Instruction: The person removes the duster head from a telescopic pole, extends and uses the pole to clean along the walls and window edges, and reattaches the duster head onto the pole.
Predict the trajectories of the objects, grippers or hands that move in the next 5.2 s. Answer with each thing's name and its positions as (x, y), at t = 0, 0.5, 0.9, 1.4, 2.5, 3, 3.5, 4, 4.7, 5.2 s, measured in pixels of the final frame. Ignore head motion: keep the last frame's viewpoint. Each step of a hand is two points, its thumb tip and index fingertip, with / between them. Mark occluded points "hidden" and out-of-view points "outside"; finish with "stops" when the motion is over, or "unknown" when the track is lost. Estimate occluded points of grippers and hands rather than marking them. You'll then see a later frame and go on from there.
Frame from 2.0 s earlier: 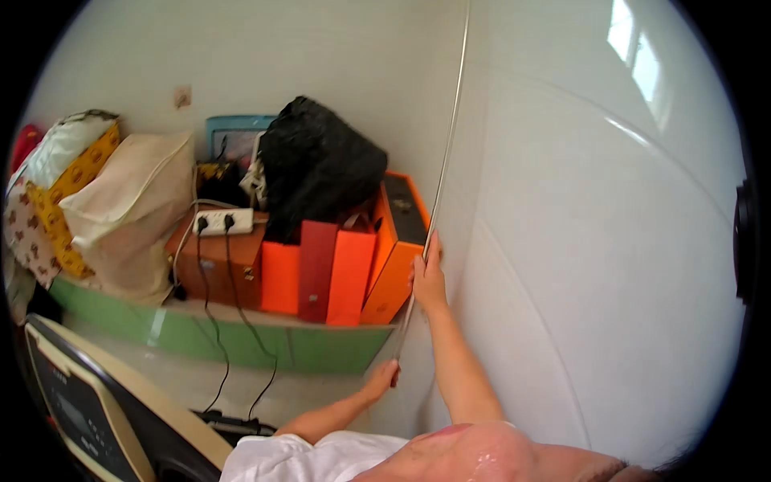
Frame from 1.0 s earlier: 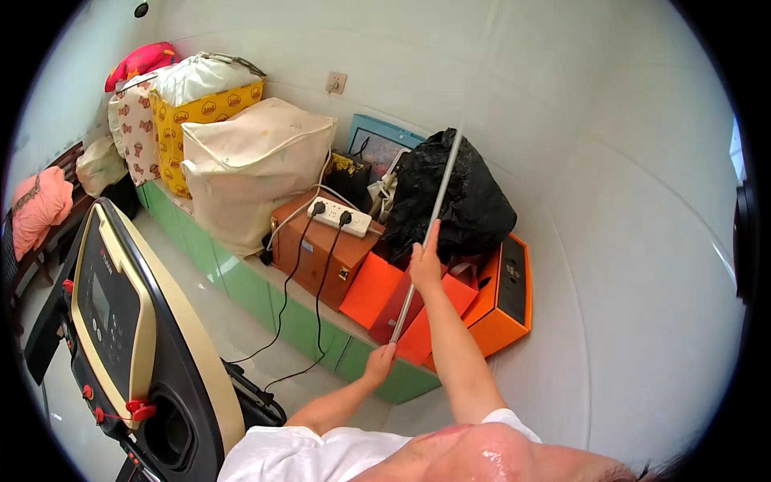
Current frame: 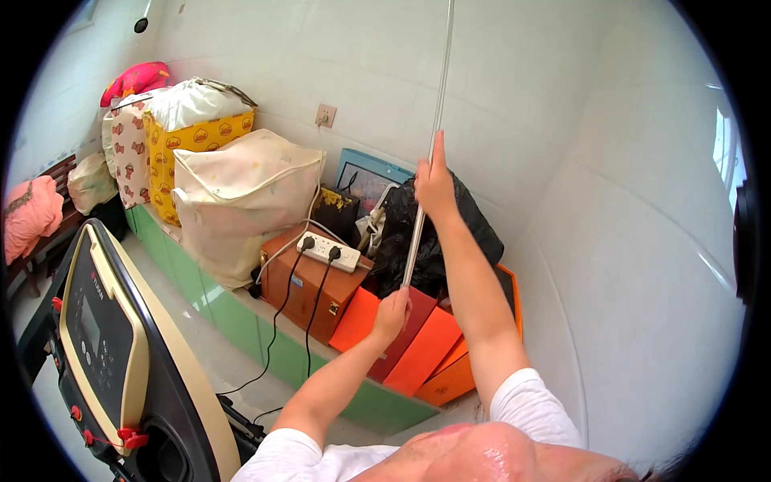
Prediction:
metal telescopic pole: (435, 130) (429, 111) (402, 160) (376, 202) (360, 386) outside hidden hidden hidden hidden
left hand: (403, 289)/(408, 309) (418, 266)/(426, 290) (396, 318)/(404, 336) (366, 388)/(373, 402) outside outside outside unknown
right hand: (423, 160)/(441, 134) (422, 153)/(438, 125) (392, 213)/(411, 182) (362, 298)/(378, 267) (342, 416)/(314, 415) outside unknown

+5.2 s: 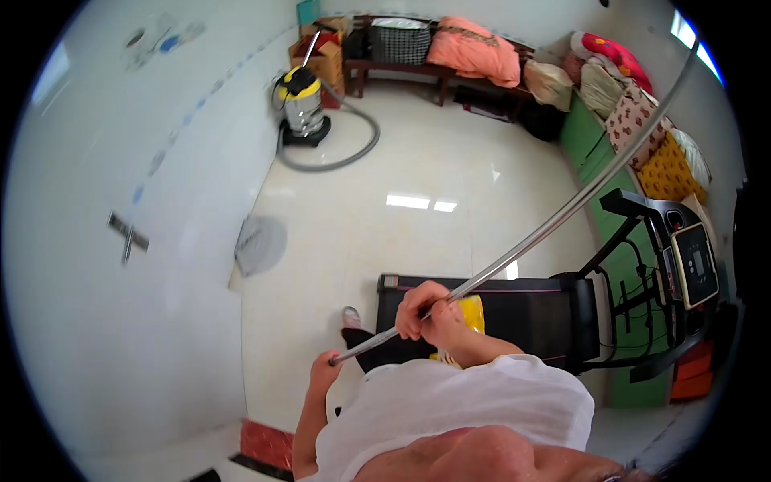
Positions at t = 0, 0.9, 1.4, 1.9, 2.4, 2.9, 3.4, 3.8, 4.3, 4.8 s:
metal telescopic pole: (554, 222) (558, 115) (620, 133) (643, 124) (685, 143) (698, 157) (707, 151) (727, 161) hidden hidden
left hand: (341, 360)/(339, 355) (372, 190)/(373, 190) (456, 156)/(453, 157) (528, 146)/(526, 149) (617, 165)/(614, 168) (640, 174)/(641, 179) (680, 168)/(680, 175) (712, 177)/(713, 186) (726, 189)/(724, 195) (722, 182)/(721, 187)
right hand: (442, 301)/(411, 307) (443, 87)/(432, 86) (533, 88)/(528, 86) (582, 97)/(591, 101) (647, 138)/(658, 145) (671, 156)/(679, 160) (698, 156)/(704, 157) (723, 166)/(729, 169) unknown

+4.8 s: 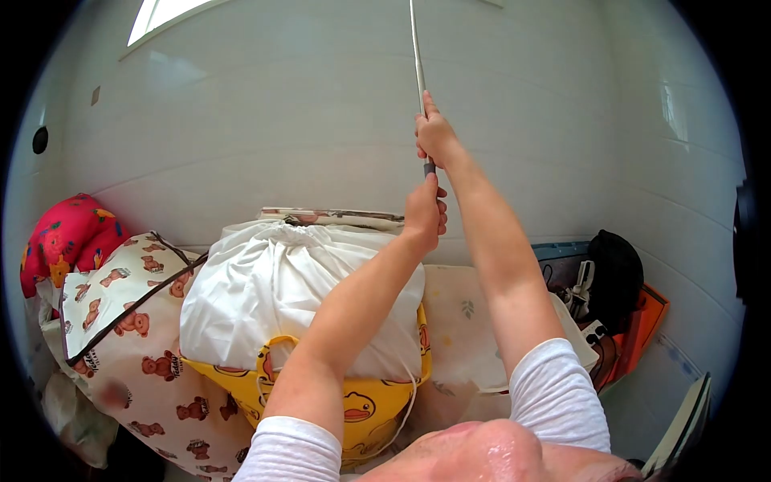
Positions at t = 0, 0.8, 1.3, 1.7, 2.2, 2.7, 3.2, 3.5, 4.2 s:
metal telescopic pole: (419, 75) (459, 101) (472, 131) (430, 118) (415, 133) (496, 162) (447, 178) (377, 190) (354, 273)
left hand: (431, 176)/(441, 195) (477, 209)/(487, 229) (477, 248)/(479, 271) (446, 240)/(456, 263) (449, 258)/(461, 278) (507, 292)/(510, 317) (459, 357)/(467, 379) (415, 386)/(429, 409) outside
right hand: (421, 119)/(428, 97) (461, 150)/(465, 125) (468, 184)/(478, 160) (430, 174)/(438, 145) (425, 196)/(429, 162) (498, 223)/(502, 193) (450, 283)/(461, 241) (387, 309)/(401, 255) (332, 417)/(372, 367)

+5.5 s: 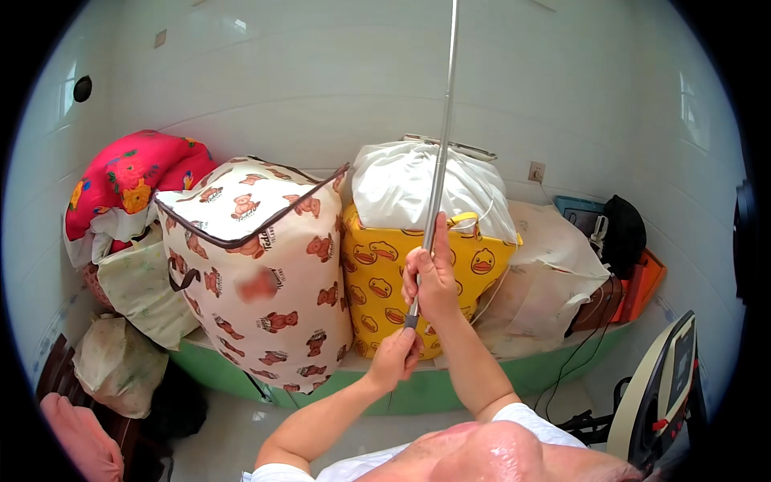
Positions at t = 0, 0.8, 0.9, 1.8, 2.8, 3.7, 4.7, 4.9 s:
metal telescopic pole: (442, 157) (390, 61) (379, 65) (298, 72) (329, 27) (237, 58) (207, 84) (169, 107)
left hand: (409, 328)/(418, 347) (307, 269)/(310, 261) (303, 268)/(309, 262) (293, 266)/(303, 266) (284, 302)/(295, 303) (248, 103)/(265, 112) (179, 178)/(182, 188) (150, 215)/(154, 224)
right hand: (422, 253)/(440, 218) (384, 85)/(392, 71) (377, 88)/(384, 74) (300, 94)/(303, 81) (323, 46)/(335, 35) (242, 77)/(252, 60) (206, 94)/(236, 81) (159, 122)/(175, 125)

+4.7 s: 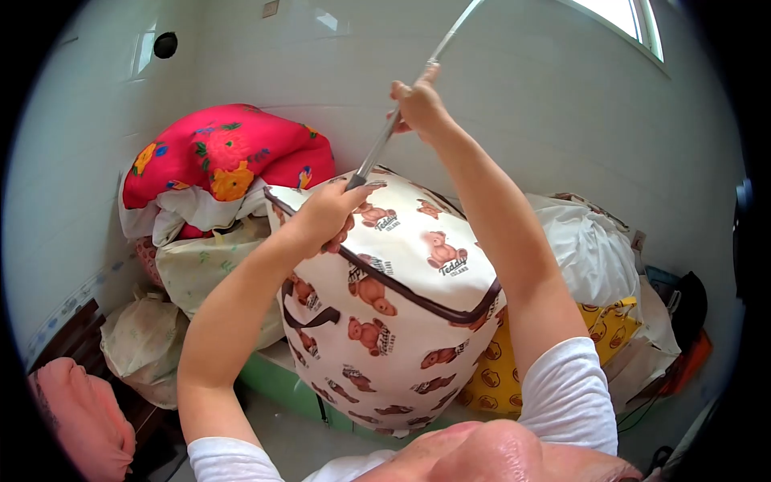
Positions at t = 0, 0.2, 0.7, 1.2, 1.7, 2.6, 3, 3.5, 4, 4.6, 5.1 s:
metal telescopic pole: (428, 70) (360, 79) (293, 117) (296, 213) (198, 272) (200, 146) (187, 99) (275, 70) (275, 69) (265, 70) (237, 72)
left hand: (368, 192)/(364, 206) (303, 234)/(304, 248) (270, 298)/(274, 311) (292, 349)/(294, 354) (217, 386)/(221, 389) (199, 260)/(205, 259) (183, 157)/(193, 155) (184, 119)/(184, 109) (201, 122)/(202, 115) (202, 129)/(204, 125) (201, 131)/(202, 126)
right hand: (407, 82)/(439, 79) (330, 94)/(341, 107) (277, 204)/(277, 180) (288, 144)/(299, 163) (186, 176)/(203, 167) (184, 211)/(203, 187) (187, 127)/(201, 106) (274, 93)/(282, 79) (275, 86)/(282, 73) (268, 89)/(273, 74) (241, 87)/(244, 74)

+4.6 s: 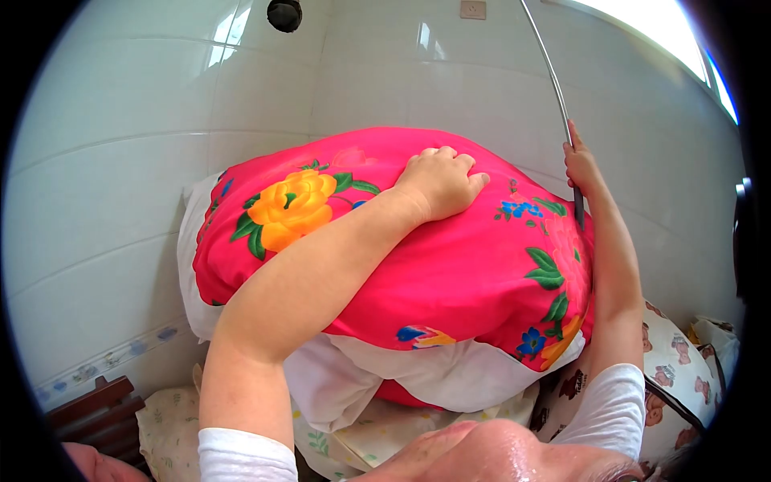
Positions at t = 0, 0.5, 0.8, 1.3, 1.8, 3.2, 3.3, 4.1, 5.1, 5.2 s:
metal telescopic pole: (563, 108) (497, 84) (502, 90) (615, 144) (623, 138) (604, 156) (614, 159) (622, 152) (212, 245) (187, 245)
right hand: (567, 145)/(570, 122) (503, 115)/(503, 92) (511, 123)/(506, 99) (621, 178)/(621, 153) (626, 177)/(629, 151) (626, 224)/(628, 204) (635, 228)/(637, 209) (634, 205)/(626, 175) (216, 403)/(239, 351) (180, 387)/(204, 334)

